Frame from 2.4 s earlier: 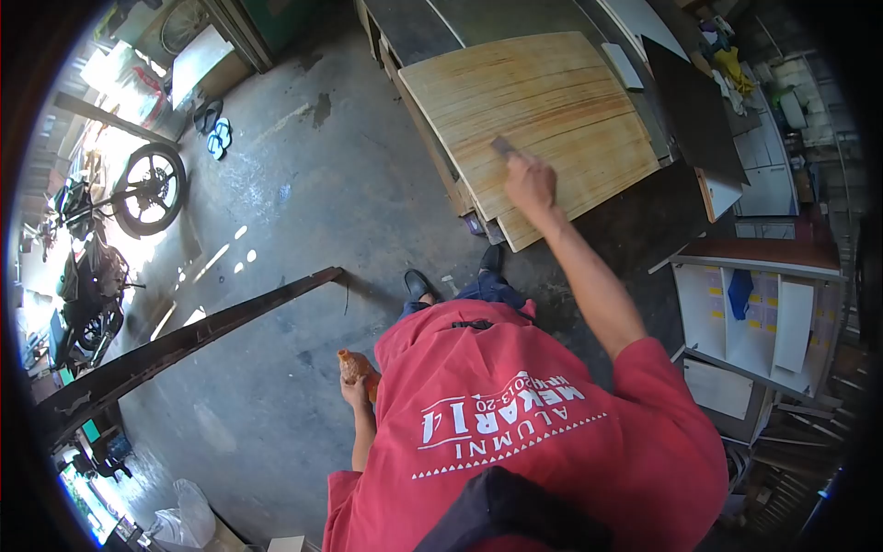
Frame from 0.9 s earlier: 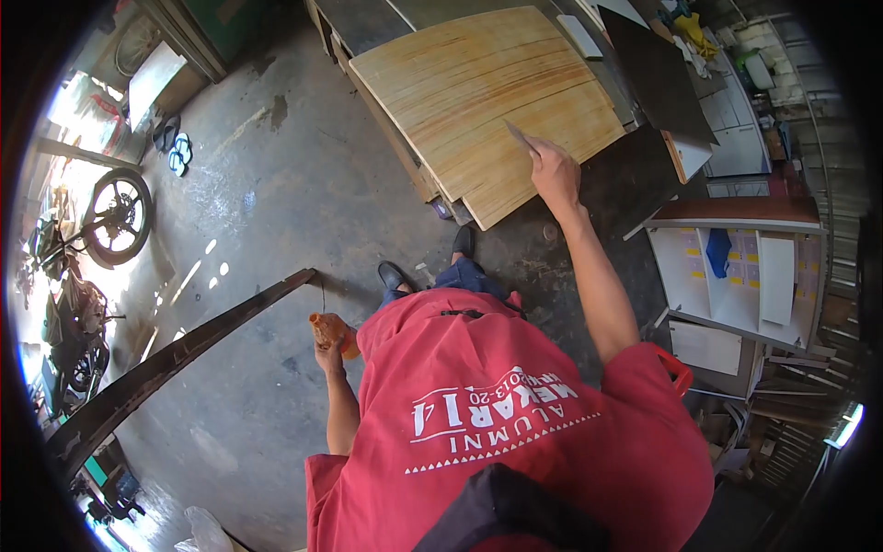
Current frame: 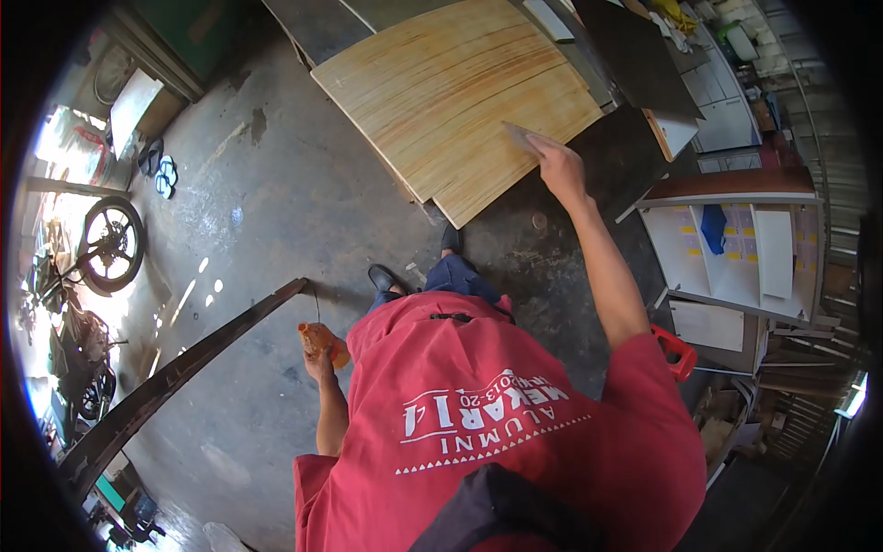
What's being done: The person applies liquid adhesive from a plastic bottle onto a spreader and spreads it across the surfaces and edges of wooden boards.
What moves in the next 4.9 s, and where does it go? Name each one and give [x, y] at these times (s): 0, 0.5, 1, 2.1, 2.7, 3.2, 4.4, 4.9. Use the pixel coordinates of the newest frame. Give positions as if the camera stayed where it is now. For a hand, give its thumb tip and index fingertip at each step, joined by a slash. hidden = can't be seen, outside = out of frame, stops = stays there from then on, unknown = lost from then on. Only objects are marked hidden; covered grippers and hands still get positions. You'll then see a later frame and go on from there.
orange plastic adhesive bottle: [324, 345] [320, 349] [323, 348] [304, 309] [259, 138] [261, 69] outside [268, 4]
flat glue spreader: [523, 138] [523, 168] [393, 95] [431, 172] [426, 132] [369, 109] [297, 33] [363, 82]
left hand: [329, 344]/[309, 339] [327, 347]/[307, 342] [327, 349]/[309, 346] [307, 314]/[286, 302] [270, 135]/[276, 114] [281, 67]/[283, 57] outside [263, 6]/outside
right hand: [543, 153]/[532, 142] [550, 167]/[533, 160] [415, 95]/[405, 91] [447, 174]/[441, 168] [437, 130]/[428, 129] [378, 111]/[370, 121] [289, 44]/[300, 35] [356, 100]/[367, 91]

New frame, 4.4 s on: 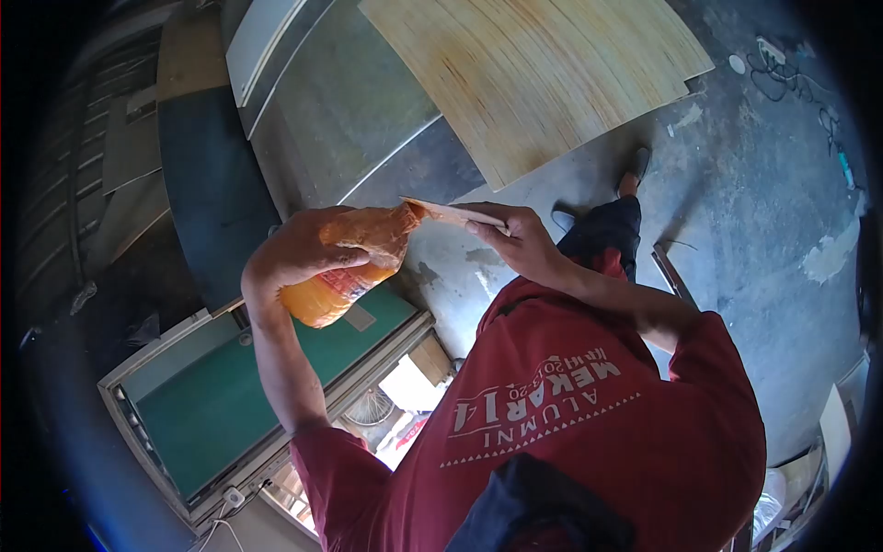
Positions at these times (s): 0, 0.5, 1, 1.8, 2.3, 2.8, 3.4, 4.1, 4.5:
orange plastic adhesive bottle: [350, 262] [386, 255] [438, 298] [496, 321] [499, 311] [511, 328] [485, 309] [516, 316] [501, 315]
flat glue spreader: [453, 214] [567, 124] [593, 132] [621, 98] [520, 71] [517, 93] [530, 35] [482, 66] [591, 117]
left hand: [364, 262]/[368, 229] [390, 263]/[369, 237] [440, 302]/[421, 294] [495, 318]/[478, 315] [500, 312]/[483, 308] [512, 327]/[495, 327] [486, 309]/[469, 307] [518, 315]/[500, 313] [503, 314]/[487, 314]
right hand: [472, 225]/[456, 209] [602, 137]/[584, 120] [620, 154]/[592, 132] [651, 120]/[626, 100] [548, 88]/[521, 75] [547, 98]/[536, 94] [537, 44]/[537, 37] [509, 62]/[498, 58] [627, 126]/[602, 117]

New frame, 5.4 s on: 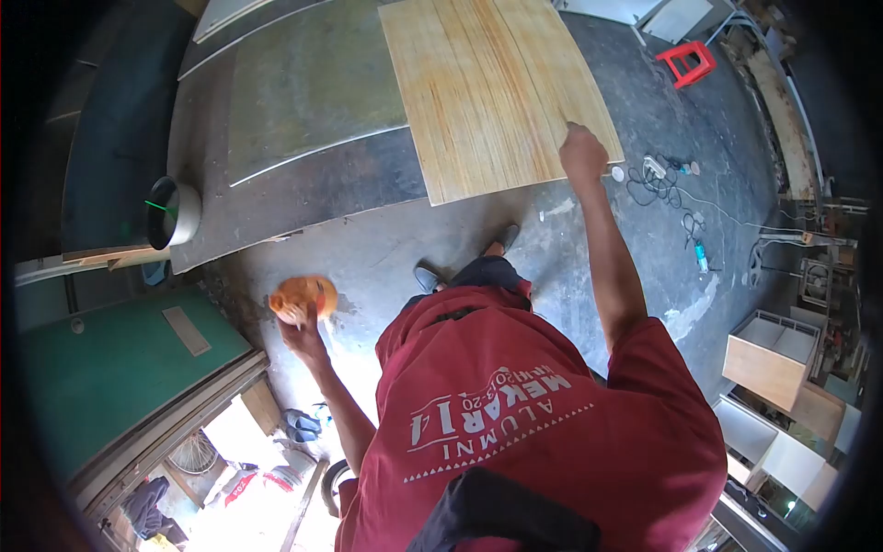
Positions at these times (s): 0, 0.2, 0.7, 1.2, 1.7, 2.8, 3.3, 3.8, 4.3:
orange plastic adhesive bottle: [304, 299] [295, 231] [317, 173] stops
flat glue spreader: [567, 121] [497, 124] [455, 204] [602, 154] [638, 148] [643, 167] [624, 157] [619, 195] [622, 182]
left hand: [312, 302]/[281, 297] [306, 236]/[274, 227] [330, 178]/[306, 170] [311, 210]/[288, 207] [377, 274]/[368, 276] [438, 305]/[424, 305] [455, 312]/[444, 313] [449, 302]/[436, 301] [422, 174]/[416, 175]
right hand: [566, 133]/[565, 131] [500, 146]/[501, 150] [457, 224]/[456, 207] [609, 178]/[603, 156] [648, 165]/[641, 149] [654, 189]/[646, 167] [642, 182]/[633, 158] [636, 203]/[621, 192] [638, 181]/[620, 176]

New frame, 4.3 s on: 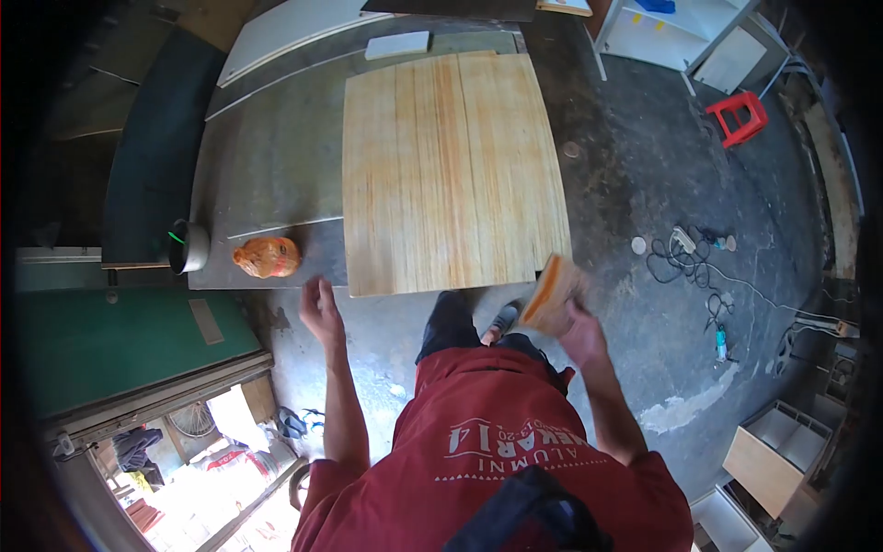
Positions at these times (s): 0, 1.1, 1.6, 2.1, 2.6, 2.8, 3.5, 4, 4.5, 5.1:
orange plastic adhesive bottle: [268, 257] [268, 257] [268, 257] [268, 257] [268, 257] [268, 257] [268, 257] [261, 244] [319, 208] [487, 200]
flat glue spreader: [555, 297] [469, 277] [572, 241] [696, 73] [459, 55] [418, 67] [406, 65] [624, 286] [644, 270] [655, 171]
light plywood board: [451, 166] [456, 172] [489, 114] [497, 95] [477, 190] [464, 191] [456, 184] [455, 168] stops
left hand: [322, 281]/[323, 278] [438, 53]/[437, 60] outside/[410, 2] [321, 67]/[326, 80] [432, 318]/[428, 315] [459, 305]/[449, 305] [427, 299]/[381, 310] [272, 239]/[230, 248] [344, 192]/[354, 165] [518, 198]/[488, 176]
right hand: [571, 299]/[559, 287] [482, 286]/[479, 276] [588, 261]/[585, 249] [710, 69]/[692, 58] [457, 41]/[452, 48] [411, 53]/[409, 58] [408, 42]/[400, 45] [638, 297]/[637, 281] [654, 285]/[649, 270] [670, 174]/[657, 166]

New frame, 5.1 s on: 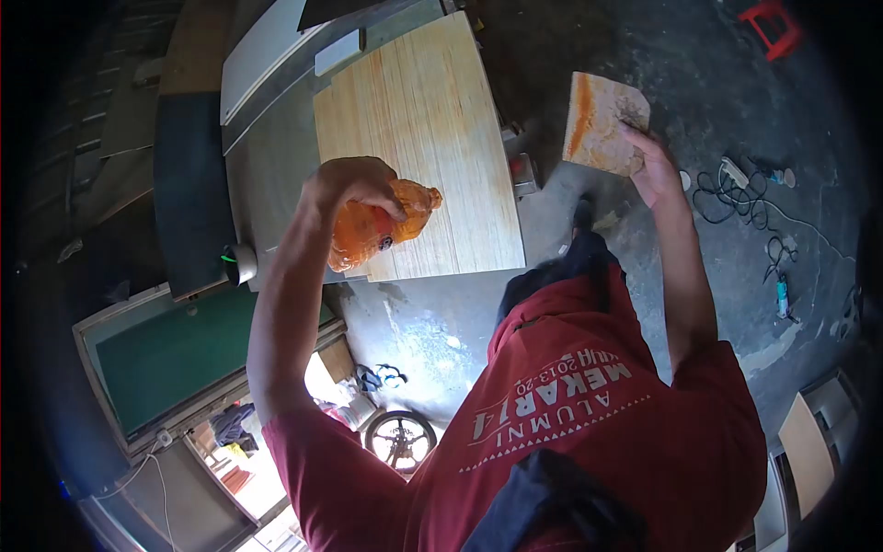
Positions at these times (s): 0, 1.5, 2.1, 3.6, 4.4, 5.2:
orange plastic adhesive bottle: [381, 224] [411, 270] [416, 268] [605, 343] [616, 336] [634, 332]
flat glue spreader: [606, 124] [443, 91] [428, 169] [414, 156] [463, 236] [427, 258]
left hand: [397, 221]/[385, 196] [415, 257]/[400, 238] [425, 264]/[388, 252] [604, 343]/[592, 354] [616, 336]/[605, 347] [634, 333]/[623, 345]
right hand: [624, 125]/[611, 115] [461, 75]/[451, 79] [448, 146]/[426, 158] [418, 134]/[411, 147] [469, 214]/[458, 225] [435, 240]/[425, 249]

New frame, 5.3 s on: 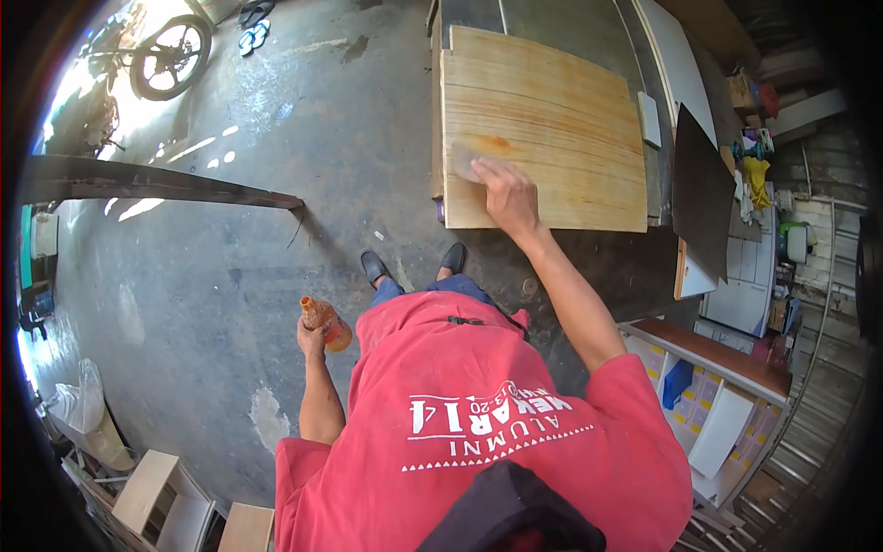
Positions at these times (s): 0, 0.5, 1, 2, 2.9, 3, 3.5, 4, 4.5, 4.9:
orange plastic adhesive bottle: [326, 323] [331, 336] [322, 333] [296, 325] [296, 342] [297, 339] [294, 337] [301, 328] [330, 337] [365, 354]
flat glue spreader: [468, 163] [443, 225] [464, 138] [423, 102] [403, 117] [441, 89] [502, 106] [446, 233] [555, 215] [586, 220]
left hand: [327, 323]/[309, 312] [334, 337]/[316, 326] [327, 332]/[310, 322] [296, 325]/[281, 315] [302, 344]/[285, 334] [304, 344]/[289, 334] [302, 342]/[287, 329] [306, 333]/[294, 321] [337, 335]/[319, 325] [376, 356]/[360, 346]
right hand: [491, 176]/[479, 164] [476, 232]/[456, 226] [479, 152]/[474, 142] [435, 107]/[441, 114] [430, 109]/[426, 106] [454, 103]/[449, 101] [519, 118]/[511, 110] [471, 247]/[459, 234] [585, 221]/[573, 208] [608, 224]/[595, 217]

